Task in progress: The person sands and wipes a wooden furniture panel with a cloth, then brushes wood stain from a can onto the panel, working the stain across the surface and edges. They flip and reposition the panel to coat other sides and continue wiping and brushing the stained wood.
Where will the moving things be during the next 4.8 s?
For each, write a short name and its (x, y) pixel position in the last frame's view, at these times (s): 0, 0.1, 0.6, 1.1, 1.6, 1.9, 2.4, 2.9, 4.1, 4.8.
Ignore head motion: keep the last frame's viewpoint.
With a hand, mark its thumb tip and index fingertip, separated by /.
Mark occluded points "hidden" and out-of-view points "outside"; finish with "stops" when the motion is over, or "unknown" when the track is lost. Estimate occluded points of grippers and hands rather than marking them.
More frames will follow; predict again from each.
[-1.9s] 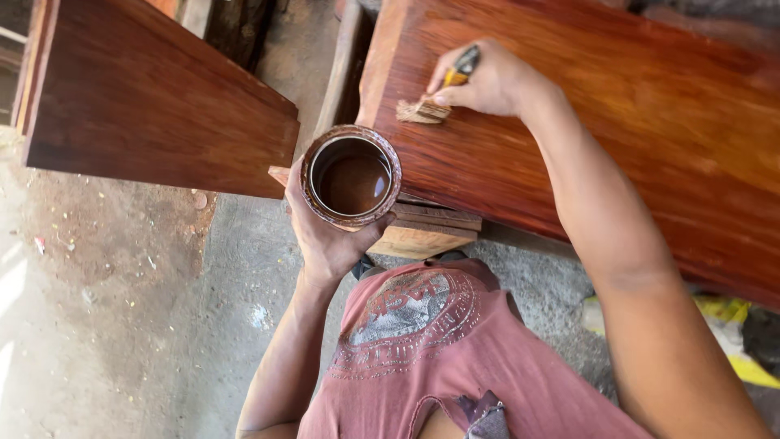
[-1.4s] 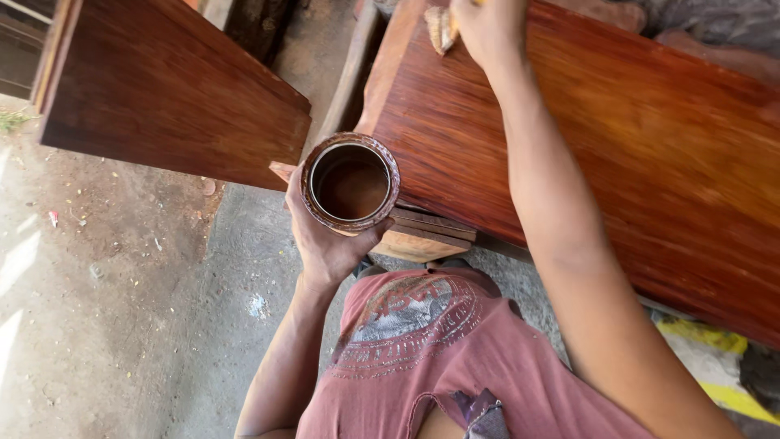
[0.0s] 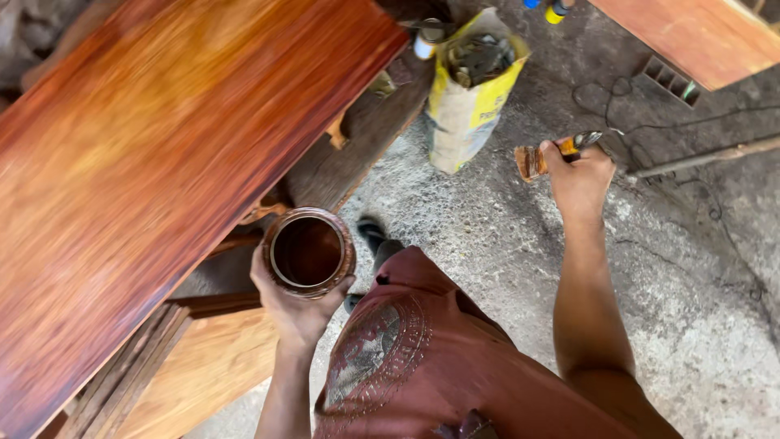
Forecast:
can of wood stain: (308, 252) (343, 231) (429, 122) (400, 64) (361, 45) (361, 42) (361, 42) hidden hidden hidden
yellow-handled paintbrush: (555, 151) (568, 149) (562, 72) (528, 64) (482, 63) (414, 40) (364, 27) hidden hidden hidden
glossy red stained wooden panel: (171, 177) (171, 177) (171, 177) (171, 177) (171, 177) (171, 177) (171, 177) (208, 130) (145, 265) outside
left hand: (351, 279)/(264, 240) (380, 262)/(302, 216) (459, 147)/(401, 110) (419, 78)/(374, 53) (384, 48)/(338, 39) (394, 89)/(354, 78) (328, 212)/(323, 210) (267, 158)/(266, 154) (154, 411)/(150, 392) outside
right hand: (545, 144)/(554, 148) (557, 142)/(565, 146) (556, 79)/(560, 70) (540, 71)/(537, 68) (502, 69)/(497, 71) (439, 46)/(433, 45) (384, 41)/(386, 54) outside/(309, 2) unknown

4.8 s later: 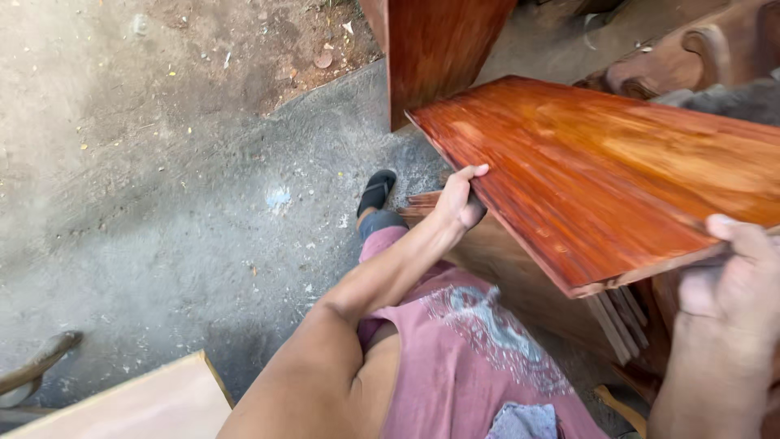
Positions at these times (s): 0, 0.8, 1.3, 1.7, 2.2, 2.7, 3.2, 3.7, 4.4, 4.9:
glossy red stained wooden panel: (609, 171) (517, 50) (465, 27) stops
unstained wooden panel: (524, 280) (524, 280) (524, 280) (524, 280) (524, 280) (524, 280) (524, 280) (524, 280) (510, 297) (522, 339)
left hand: (483, 166)/(494, 160) (449, 70)/(456, 84) (417, 162)/(454, 151) (456, 226)/(466, 219) (466, 280)/(470, 277) (511, 305)/(518, 286) (527, 313)/(535, 289) (505, 285)/(515, 270) (500, 298)/(509, 281) (512, 359)/(519, 342)
right hand: (704, 229)/(722, 191) outside (408, 236)/(383, 201) (450, 277)/(435, 251) (551, 260)/(592, 233) (544, 277)/(597, 242) (542, 286)/(599, 255) (538, 293)/(592, 267) (535, 297)/(573, 285) (553, 347)/(568, 355)

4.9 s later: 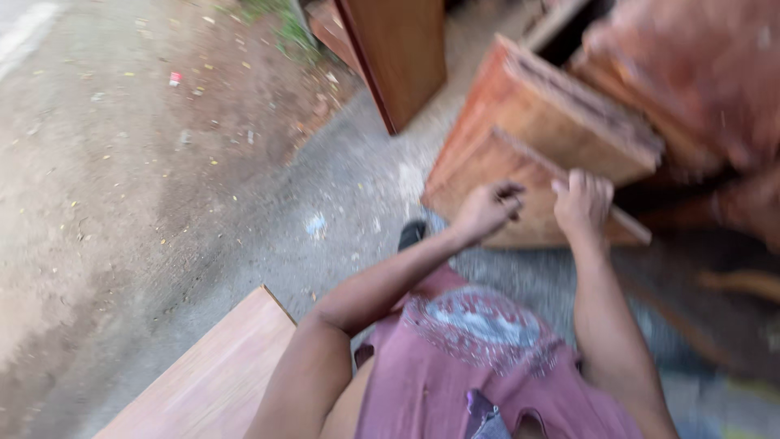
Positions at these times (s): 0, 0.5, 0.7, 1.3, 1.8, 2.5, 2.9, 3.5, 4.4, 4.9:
unstained wooden panel: (536, 201) (572, 228) (583, 248) (617, 310) (613, 335) (569, 291) (573, 314) (572, 275) (759, 176) (737, 171)
left hand: (521, 201)/(524, 191) (508, 225)/(507, 194) (536, 223)/(543, 197) (560, 266)/(577, 264) (554, 291)/(574, 290) (518, 225)/(507, 259) (512, 272)/(517, 269) (470, 297)/(462, 271) outside outside
right hand: (549, 170)/(565, 170) (609, 234)/(622, 236) (607, 256)/(621, 255) (630, 304)/(611, 326) (596, 281)/(575, 291) (588, 282)/(578, 285) (630, 352)/(627, 349) outside outside outside

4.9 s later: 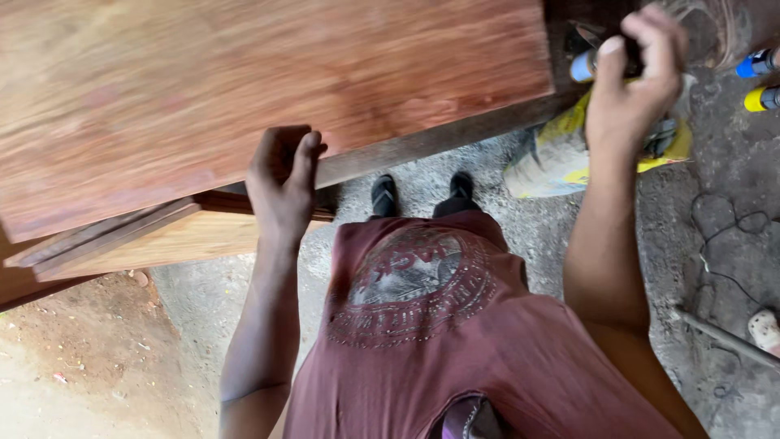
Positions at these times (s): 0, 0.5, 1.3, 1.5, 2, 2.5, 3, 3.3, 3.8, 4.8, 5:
purple sandpaper piece: (541, 77) (541, 77) (536, 101) (566, 114) (438, 199) (390, 224) (417, 108) (429, 116) (564, 78) (441, 101) (439, 100)
left hand: (312, 136)/(310, 133) (423, 78)/(393, 48) (404, 90)/(384, 67) (445, 120)/(431, 75) (418, 196)/(418, 174) (370, 226)/(373, 192) (354, 54)/outside (349, 63)/(317, 11) stops
right hand: (597, 46)/(614, 29) (501, 115)/(528, 85) (533, 96)/(545, 79) (568, 117)/(573, 102) (445, 216)/(445, 193) (403, 227)/(396, 211) (435, 115)/(427, 108) (459, 118)/(446, 117) (497, 94)/(486, 92) (428, 113)/(416, 110) (459, 102)/(446, 88)

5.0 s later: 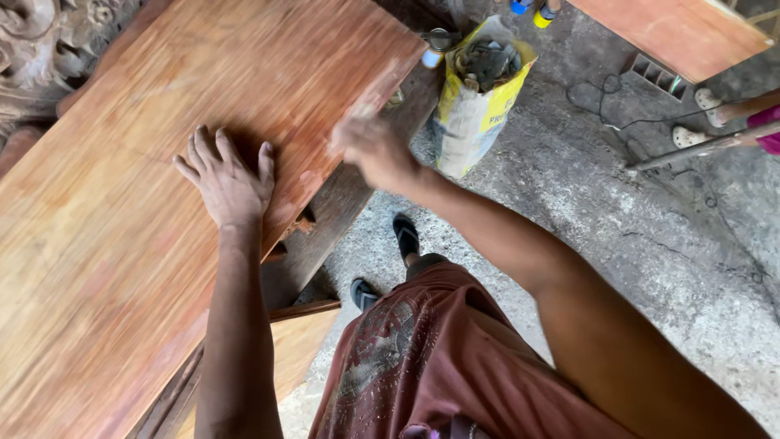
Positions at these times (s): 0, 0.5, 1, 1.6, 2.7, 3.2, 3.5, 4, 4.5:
purple sandpaper piece: (350, 124) (397, 72) (403, 73) (383, 112) (388, 71) (403, 56) (360, 100) (392, 74) (383, 92)
right hand: (365, 114)/(349, 111) (379, 109)/(368, 107) (392, 103)/(381, 107) (391, 105)/(382, 113) (385, 98)/(373, 99) (380, 81)/(374, 90) (360, 131)/(344, 133) (375, 105)/(363, 105) (380, 108)/(371, 111)

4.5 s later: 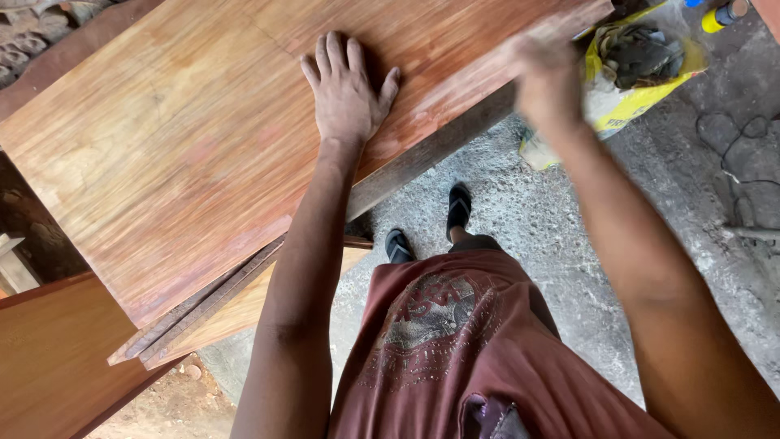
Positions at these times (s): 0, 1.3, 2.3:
purple sandpaper piece: (530, 46) (413, 134) (314, 184)
left hand: (395, 68)/(346, 38) (386, 112)/(380, 84) (355, 179)/(333, 147)
right hand: (519, 64)/(507, 64) (410, 114)/(416, 104) (375, 37)/outside

